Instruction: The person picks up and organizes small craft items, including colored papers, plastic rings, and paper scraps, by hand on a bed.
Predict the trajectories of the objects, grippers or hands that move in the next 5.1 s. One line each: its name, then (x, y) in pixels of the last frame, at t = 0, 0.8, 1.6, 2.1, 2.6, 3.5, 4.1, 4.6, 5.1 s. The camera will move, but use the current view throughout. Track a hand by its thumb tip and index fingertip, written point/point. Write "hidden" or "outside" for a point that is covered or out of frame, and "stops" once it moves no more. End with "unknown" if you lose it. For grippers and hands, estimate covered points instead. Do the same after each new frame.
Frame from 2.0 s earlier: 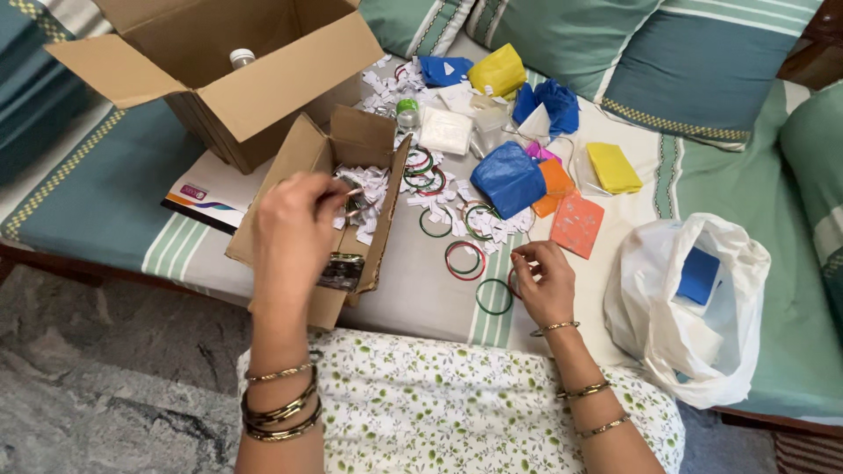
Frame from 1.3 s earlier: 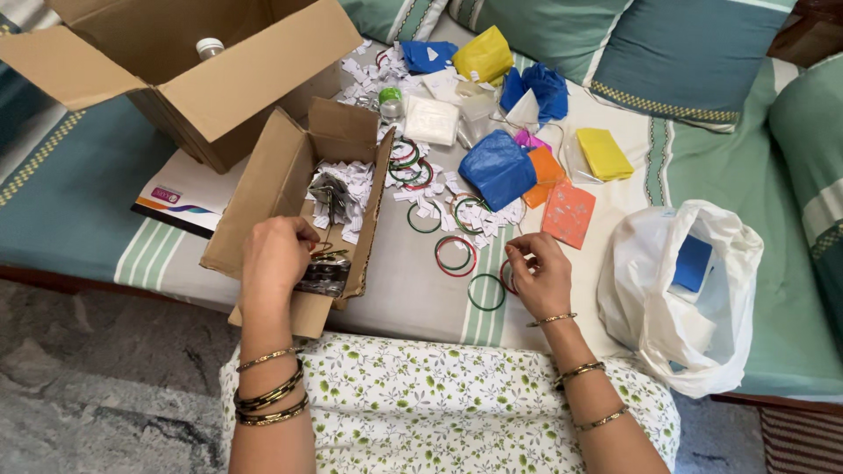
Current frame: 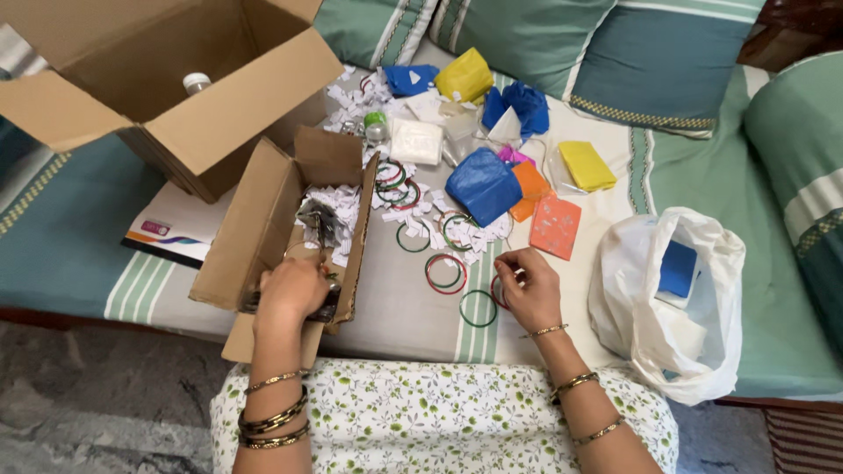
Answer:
dark red bangles: (506, 290) (504, 285) (515, 272) (526, 274) stops
green bangle: (461, 232) (461, 232) (461, 232) (461, 232) (472, 244) (472, 268) stops
left hand: (318, 271)/(321, 263) (339, 228)/(337, 230) (437, 266)/(451, 252) (434, 264)/(448, 249) (430, 264)/(446, 250) (443, 262)/(447, 251) (471, 270)/(467, 256) (465, 258)/(463, 251) (462, 255)/(457, 244)
right hand: (500, 264)/(501, 261) (500, 260)/(503, 258) (484, 270)/(497, 239) (460, 270)/(463, 234) (485, 244)/(509, 210) (486, 254)/(489, 242) (481, 254)/(482, 240) stops

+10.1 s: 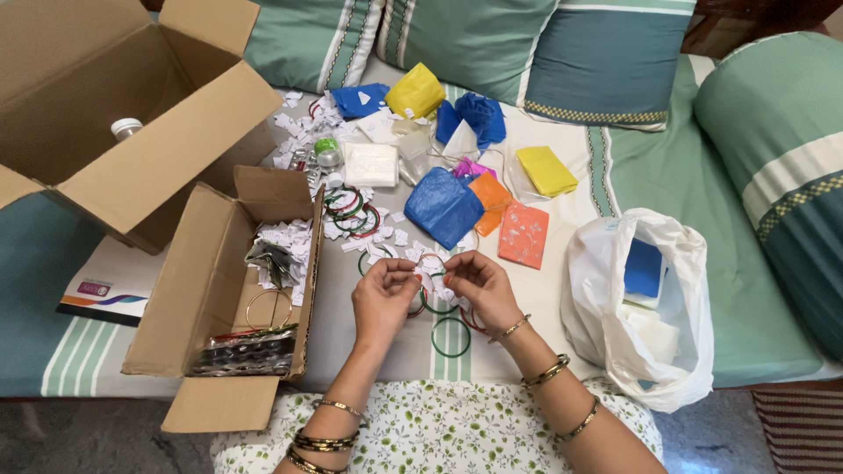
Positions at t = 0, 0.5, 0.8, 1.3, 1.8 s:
thin broken bangle piece: (433, 271) (437, 264) (454, 272) (453, 271) (472, 263)
left hand: (416, 277)/(410, 270) (414, 264)/(419, 256) (305, 225)/(300, 204) (325, 239)/(320, 220) (406, 282)/(413, 274)
right hand: (450, 280)/(448, 268) (451, 280)/(450, 272) (450, 280)/(448, 271) (448, 279)/(448, 271) (466, 270)/(464, 263)

